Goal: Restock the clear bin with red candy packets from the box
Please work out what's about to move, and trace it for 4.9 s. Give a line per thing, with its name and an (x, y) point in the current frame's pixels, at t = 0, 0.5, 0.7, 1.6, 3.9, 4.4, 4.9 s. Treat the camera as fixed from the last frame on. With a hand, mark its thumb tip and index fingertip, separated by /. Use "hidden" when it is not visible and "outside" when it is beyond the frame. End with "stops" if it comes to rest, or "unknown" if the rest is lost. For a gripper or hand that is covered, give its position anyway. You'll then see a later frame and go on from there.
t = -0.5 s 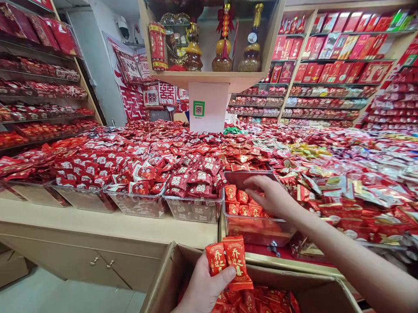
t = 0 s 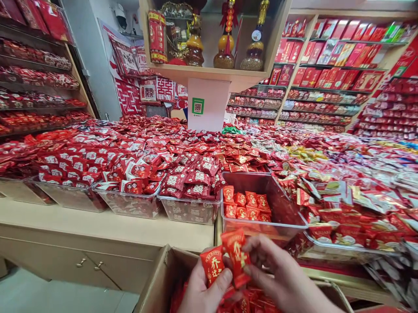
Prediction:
red candy packet with gold characters: (236, 256) (239, 206) (239, 196) hidden hidden hidden hidden
red candy packet with gold characters: (214, 266) (214, 272) (214, 269) (217, 272) (252, 198) hidden hidden
left hand: (231, 270)/(228, 256) (228, 267)/(227, 266) (228, 267)/(226, 261) (224, 265)/(226, 261) unknown

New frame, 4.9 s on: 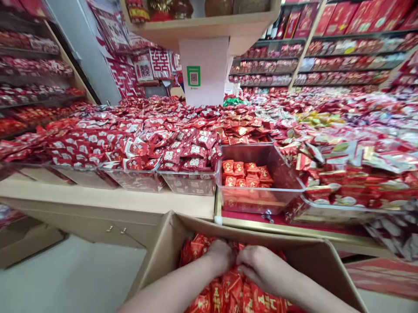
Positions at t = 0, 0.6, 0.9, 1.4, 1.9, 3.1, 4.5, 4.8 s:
red candy packet with gold characters: hidden (238, 235) (233, 222) (243, 186) (248, 165) hidden hidden hidden
left hand: (242, 257)/(241, 257) (233, 218)/(239, 225) (233, 211)/(237, 218) (219, 211)/(221, 210) (221, 216)/(224, 216) unknown
right hand: (244, 264)/(242, 271) (243, 240)/(249, 251) (247, 253)/(239, 242) (253, 154)/(251, 157) (256, 165)/(255, 168) (238, 270)/(235, 265) (246, 232)/(250, 236) (243, 235)/(245, 242)

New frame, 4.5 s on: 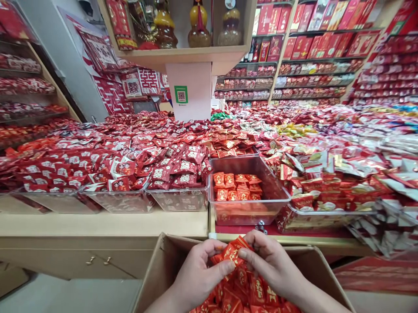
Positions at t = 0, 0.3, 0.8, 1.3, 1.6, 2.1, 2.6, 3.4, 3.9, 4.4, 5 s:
red candy packet with gold characters: (234, 253) (235, 252) (256, 188) hidden hidden hidden hidden hidden hidden hidden hidden
red candy packet with gold characters: hidden hidden hidden hidden hidden hidden hidden hidden hidden (241, 262) (236, 275)
left hand: (235, 264)/(235, 254) (238, 268)/(234, 256) (230, 263)/(233, 252) (232, 282)/(240, 272) (233, 284)/(241, 279) (231, 283)/(240, 278) (231, 287)/(238, 282) (220, 301)/(223, 297) unknown
right hand: (241, 252)/(246, 256) (238, 257)/(242, 264) (259, 179)/(253, 179) (253, 187)/(251, 186) (250, 195)/(246, 192) (253, 194)/(249, 193) (244, 202)/(239, 197) (250, 200)/(243, 198) (245, 239)/(241, 241) (246, 266)/(244, 268) (241, 281)/(246, 287)

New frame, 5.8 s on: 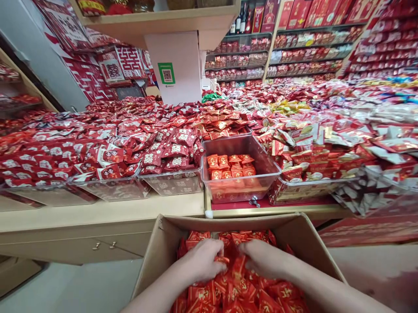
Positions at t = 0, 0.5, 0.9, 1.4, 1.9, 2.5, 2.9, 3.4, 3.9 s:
red candy packet with gold characters: hidden hidden hidden hidden hidden (242, 255) (240, 240) (235, 238) (232, 153)
left hand: (224, 265)/(221, 260) (238, 254)/(237, 254) (229, 243)/(229, 246) (234, 247)/(231, 243) (252, 252)/(249, 246) (237, 255)/(237, 248) (240, 248)/(240, 232) (233, 250)/(237, 238) (219, 236)/(221, 221)
right hand: (252, 265)/(247, 266) (243, 244)/(240, 241) (253, 248)/(247, 245) (270, 243)/(262, 247) (262, 243)/(256, 244) (249, 233)/(255, 245) (246, 237)/(250, 242) (239, 231)/(241, 233) (234, 151)/(237, 150)

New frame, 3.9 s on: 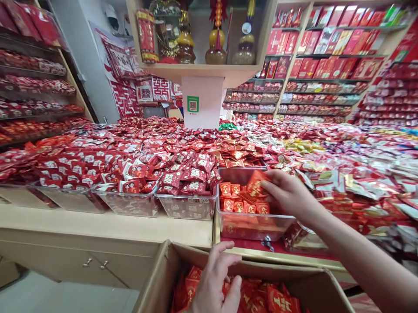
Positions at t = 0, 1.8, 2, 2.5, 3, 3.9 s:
red candy packet with gold characters: hidden hidden hidden hidden (231, 297) (227, 186)
left hand: (235, 280)/(240, 261) outside (208, 297)/(209, 296) (220, 306)/(216, 303) (233, 275)/(231, 282) (220, 245)/(220, 255)
right hand: (258, 186)/(259, 184) outside outside outside (238, 299)/(239, 301) (227, 183)/(233, 187)

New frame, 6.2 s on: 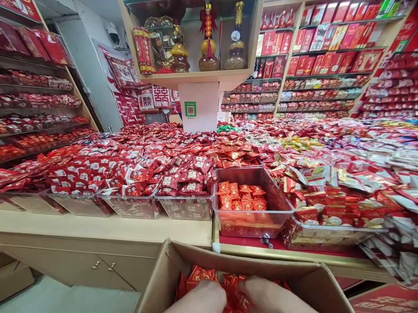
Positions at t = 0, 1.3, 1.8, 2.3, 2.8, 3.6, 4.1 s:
red candy packet with gold characters: hidden (233, 266) (241, 263) (241, 196) hidden hidden hidden
left hand: outside/(227, 312) (238, 269)/(229, 254) (230, 259)/(227, 242) (232, 274)/(237, 267) (236, 294)/(243, 292) outside (236, 265)/(235, 249)
right hand: outside/(244, 306) (247, 258)/(255, 267) (245, 252)/(256, 256) (241, 198)/(241, 196) (245, 200)/(241, 199) (238, 296)/(244, 304) (244, 252)/(241, 263)

